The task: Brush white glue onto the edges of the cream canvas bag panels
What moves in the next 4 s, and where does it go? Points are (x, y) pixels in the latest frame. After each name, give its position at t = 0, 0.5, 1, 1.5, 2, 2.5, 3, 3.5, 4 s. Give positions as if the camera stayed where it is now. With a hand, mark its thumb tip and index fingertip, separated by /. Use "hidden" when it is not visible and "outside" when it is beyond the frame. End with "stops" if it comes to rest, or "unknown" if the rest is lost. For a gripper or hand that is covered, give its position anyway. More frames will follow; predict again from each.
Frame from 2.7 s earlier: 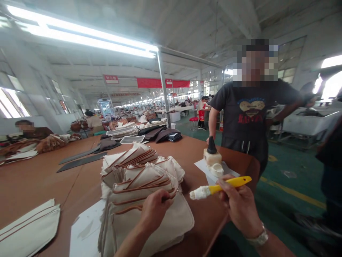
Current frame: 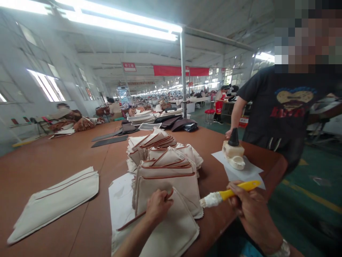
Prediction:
yellow-handled glue brush: (229, 193) (205, 195) (229, 191) (216, 202) (325, 169) (272, 188) (241, 200) (224, 187) (246, 195)
cream canvas bag panel with brown trim: (163, 230) (175, 248) (177, 245) (163, 251) (211, 218) (160, 237) (172, 235) (185, 251) (160, 251)
left hand: (170, 202)/(167, 204) (186, 229)/(180, 228) (186, 237)/(181, 239) (186, 240)/(188, 241) (212, 199)/(202, 195) (136, 214)/(142, 210) (173, 199)/(172, 204) (191, 222)/(190, 221) (191, 240)/(194, 240)
right hand: (229, 183)/(229, 189) (205, 185)/(205, 190) (222, 180)/(223, 187) (213, 189)/(216, 197) (305, 157)/(313, 170) unknown

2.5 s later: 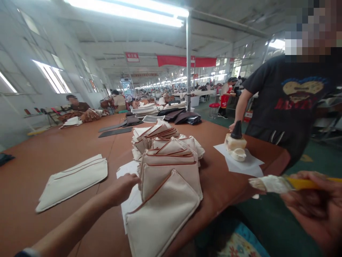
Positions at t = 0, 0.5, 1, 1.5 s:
yellow-handled glue brush: (267, 171) (237, 182) (222, 170) (241, 175)
cream canvas bag panel with brown trim: (163, 214) (173, 211) (185, 222) (165, 220)
left hand: (142, 192)/(147, 190) (175, 183)/(174, 187) (191, 198)/(189, 199) (191, 211)/(193, 211)

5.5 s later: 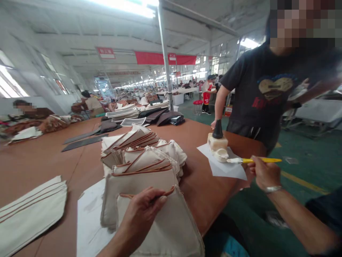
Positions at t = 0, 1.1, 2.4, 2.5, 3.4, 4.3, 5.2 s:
yellow-handled glue brush: hidden (256, 226) outside outside (209, 214) (228, 227) outside
cream canvas bag panel with brown trim: (163, 227) (135, 255) outside outside outside outside outside
left hand: (166, 196)/(168, 200) outside (101, 217)/(116, 233) (113, 213)/(113, 233) (154, 224)/(157, 220) outside outside

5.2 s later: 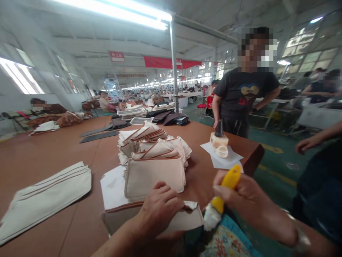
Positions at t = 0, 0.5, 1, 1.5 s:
yellow-handled glue brush: (221, 200) (224, 186) (226, 178) (195, 173)
cream canvas bag panel with brown trim: (155, 221) (167, 204) (151, 204) (157, 215)
left hand: (183, 201)/(185, 208) (137, 176)/(138, 177) (153, 179)/(150, 179) (164, 192)/(163, 196)

